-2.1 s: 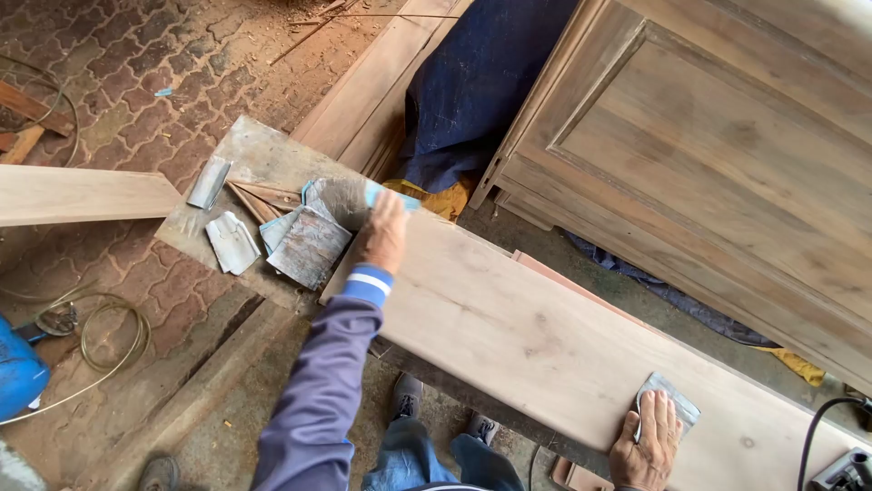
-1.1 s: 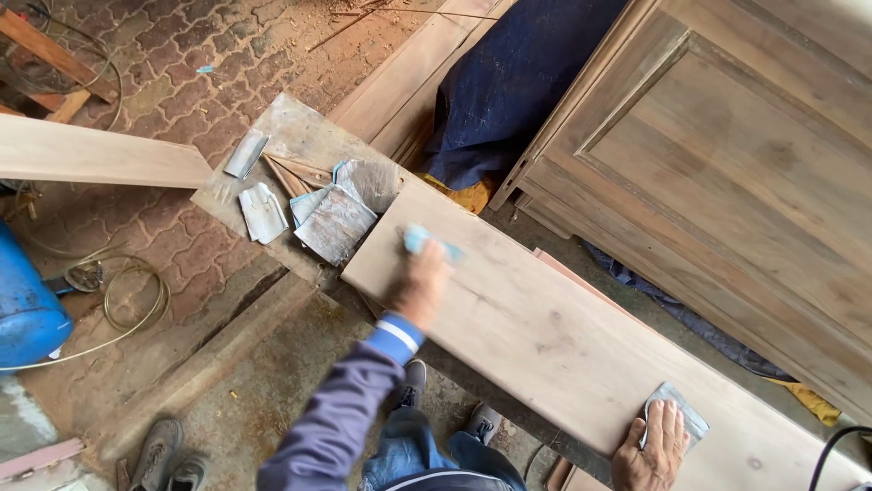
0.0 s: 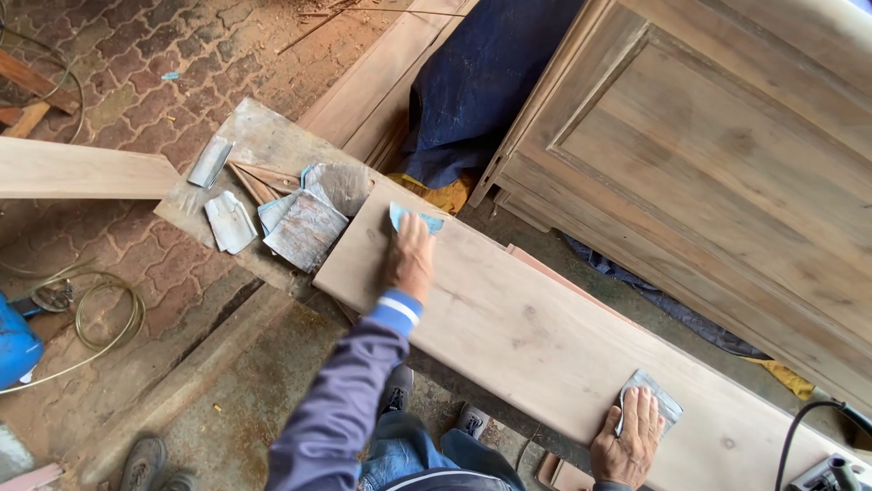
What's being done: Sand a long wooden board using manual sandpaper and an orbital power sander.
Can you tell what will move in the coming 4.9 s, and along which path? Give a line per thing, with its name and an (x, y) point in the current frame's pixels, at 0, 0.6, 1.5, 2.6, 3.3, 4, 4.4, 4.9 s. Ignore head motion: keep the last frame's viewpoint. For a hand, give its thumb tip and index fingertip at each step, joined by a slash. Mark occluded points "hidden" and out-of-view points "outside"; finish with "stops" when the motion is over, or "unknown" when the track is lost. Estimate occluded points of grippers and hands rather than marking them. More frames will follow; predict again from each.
blue sandpaper piece: (414, 221) (452, 244) (378, 188) (386, 258) stops
folded grey sandpaper piece: (649, 401) (651, 400) (648, 399) (685, 373) (631, 366) (534, 351) (533, 321) (548, 341)
left hand: (441, 241)/(442, 226) (464, 266)/(467, 255) (406, 209)/(405, 194) (398, 283)/(397, 265) stops
right hand: (617, 407)/(633, 388) (617, 407)/(634, 389) (614, 405)/(631, 385) (657, 399)/(670, 365) (598, 377)/(610, 349) (524, 383)/(524, 346) (520, 354)/(523, 305) (522, 371)/(536, 329)

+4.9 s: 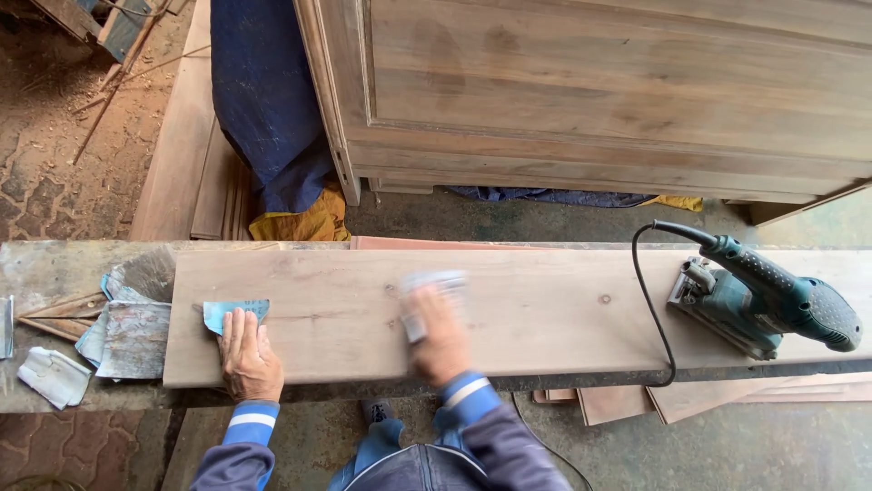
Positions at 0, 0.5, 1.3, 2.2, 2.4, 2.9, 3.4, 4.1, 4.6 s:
folded grey sandpaper piece: (432, 299) (482, 312) (556, 356) (472, 357) (637, 357) (620, 361) (629, 363) (395, 368) (408, 358)
right hand: (425, 337)/(414, 295) (469, 336)/(465, 300) (530, 363)/(532, 344) (450, 370)/(457, 349) (597, 354)/(606, 337) (584, 363)/(591, 350) (601, 359)/(612, 349) (408, 382)/(404, 354) (396, 386)/(386, 355)

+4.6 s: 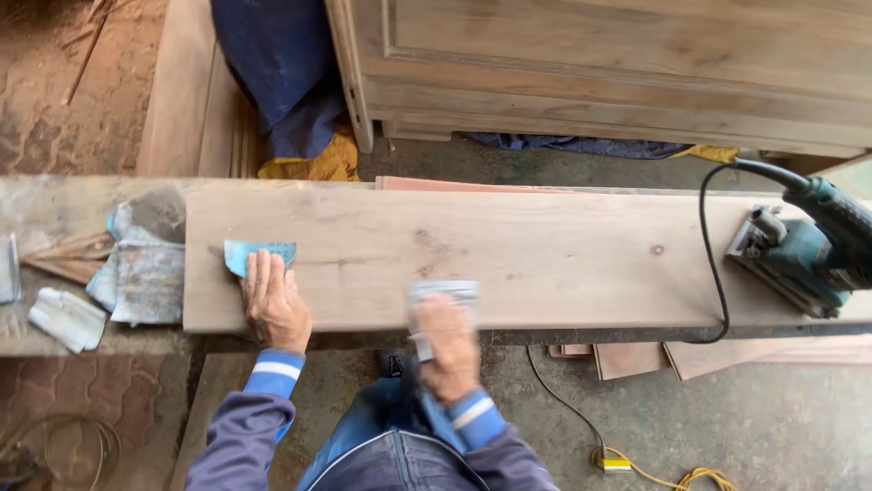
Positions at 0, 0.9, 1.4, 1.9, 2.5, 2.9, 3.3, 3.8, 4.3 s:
blue sandpaper piece: (259, 256) (20, 368) outside (15, 260) (68, 239) (76, 226) (72, 222) (113, 220) (135, 227)
folded grey sandpaper piece: (444, 308) (369, 305) (321, 318) (454, 237) (483, 233) (420, 203) (295, 209) (238, 251) (242, 266)
left hand: (291, 273)/(278, 257) (47, 374)/(28, 358) outside (27, 286)/(25, 260) (80, 268)/(82, 243) (89, 255)/(89, 229) (85, 252)/(84, 224) (125, 249)/(129, 225) (146, 255)/(150, 232)
right hand: (430, 337)/(422, 304) (389, 343)/(344, 328) (337, 351)/(289, 330) (423, 272)/(410, 240) (444, 247)/(443, 233) (404, 237)/(400, 200) (310, 255)/(272, 205) (268, 296)/(204, 254) (266, 305)/(227, 251)

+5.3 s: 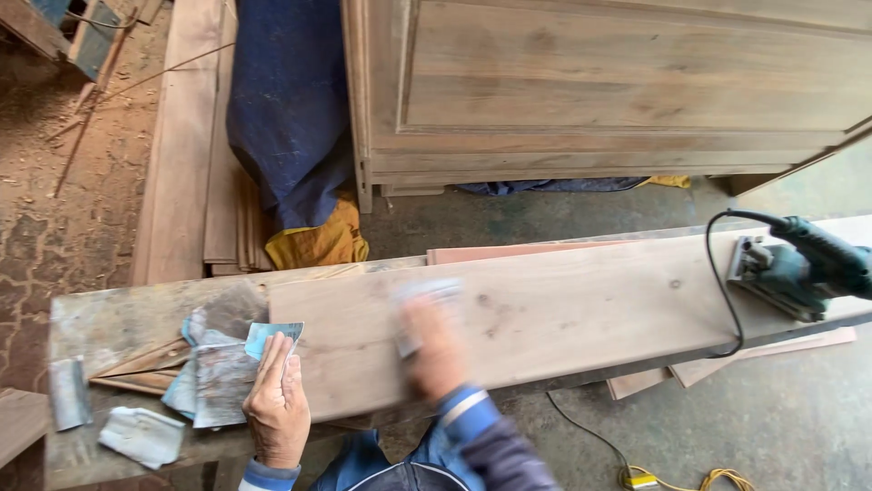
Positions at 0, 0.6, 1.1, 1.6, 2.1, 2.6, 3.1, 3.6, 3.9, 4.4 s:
blue sandpaper piece: (274, 340) (302, 379) (325, 371) (258, 433) (195, 451) (174, 473) (206, 490) outside outside outside
folded grey sandpaper piece: (426, 308) (514, 288) (505, 305) (643, 287) (366, 347) (332, 351) (361, 341) (400, 369) (278, 396) (406, 365)
left hand: (293, 359)/(287, 339) (332, 382)/(317, 372) (357, 378)/(341, 368) (288, 431)/(270, 420) (229, 459)/(210, 444) (209, 480)/(188, 465) outside/(221, 480) outside outside outside/(253, 483)
right hand: (428, 350)/(407, 308) (521, 326)/(510, 289) (515, 349)/(488, 310) (593, 342)/(573, 315) (384, 371)/(348, 364) (352, 383)/(312, 370) (370, 368)/(336, 358) (416, 385)/(378, 388) (337, 420)/(288, 420) (439, 392)/(402, 396)

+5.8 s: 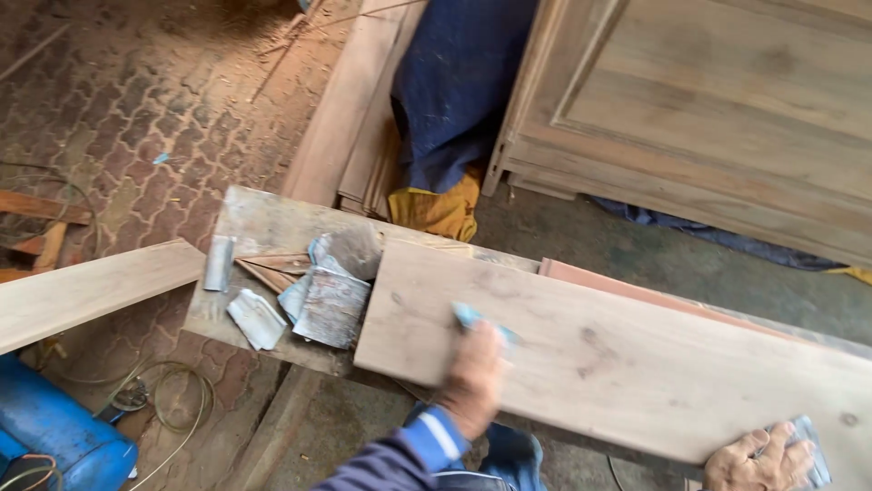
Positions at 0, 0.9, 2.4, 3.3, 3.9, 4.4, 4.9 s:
blue sandpaper piece: (482, 325) (392, 244) (574, 316) (622, 355) (647, 368) (624, 313) (514, 278)
folded grey sandpaper piece: (804, 449) hidden (814, 421) stops
left hand: (498, 357)/(495, 336) (422, 261)/(408, 240) (571, 341)/(573, 322) (598, 365)/(591, 335) (599, 358)/(600, 332) (599, 326)/(595, 307) (526, 306)/(520, 285)

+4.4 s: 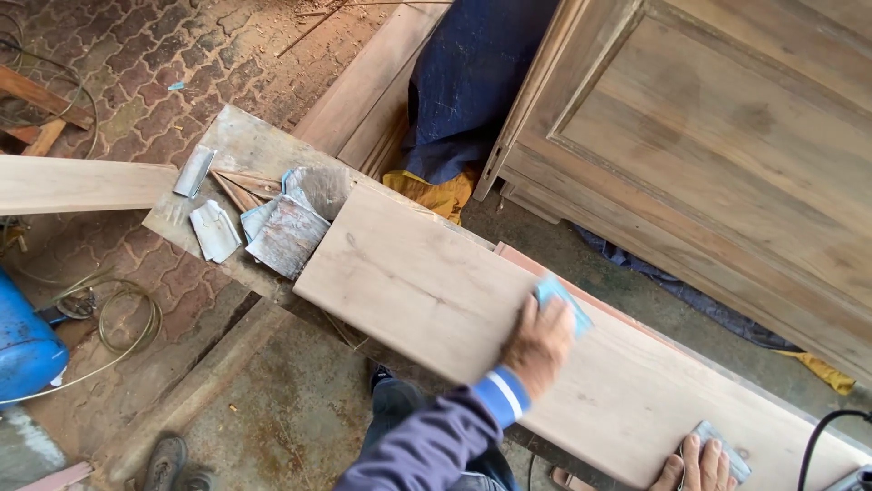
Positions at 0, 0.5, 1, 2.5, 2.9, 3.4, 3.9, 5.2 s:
blue sandpaper piece: (561, 306) (469, 249) (436, 230) (266, 237) (228, 211) (240, 207) (224, 204) (242, 180)
folded grey sandpaper piece: (715, 453) (711, 453) (710, 451) (382, 215) (560, 318) (502, 285) (534, 279) (401, 330)
left hand: (537, 313)/(537, 294) (474, 278)/(473, 257) (459, 259)/(457, 243) (272, 240)/(280, 221) (219, 214)/(236, 206) (234, 207)/(253, 207) (218, 205)/(236, 200) (236, 180)/(253, 180)
right hand: (677, 452)/(693, 441) (670, 457)/(686, 443) (670, 452)/(686, 435) (361, 244)/(384, 205) (509, 302)/(546, 288) (455, 302)/(474, 270) (496, 305)/(519, 273) (359, 348)/(372, 310)

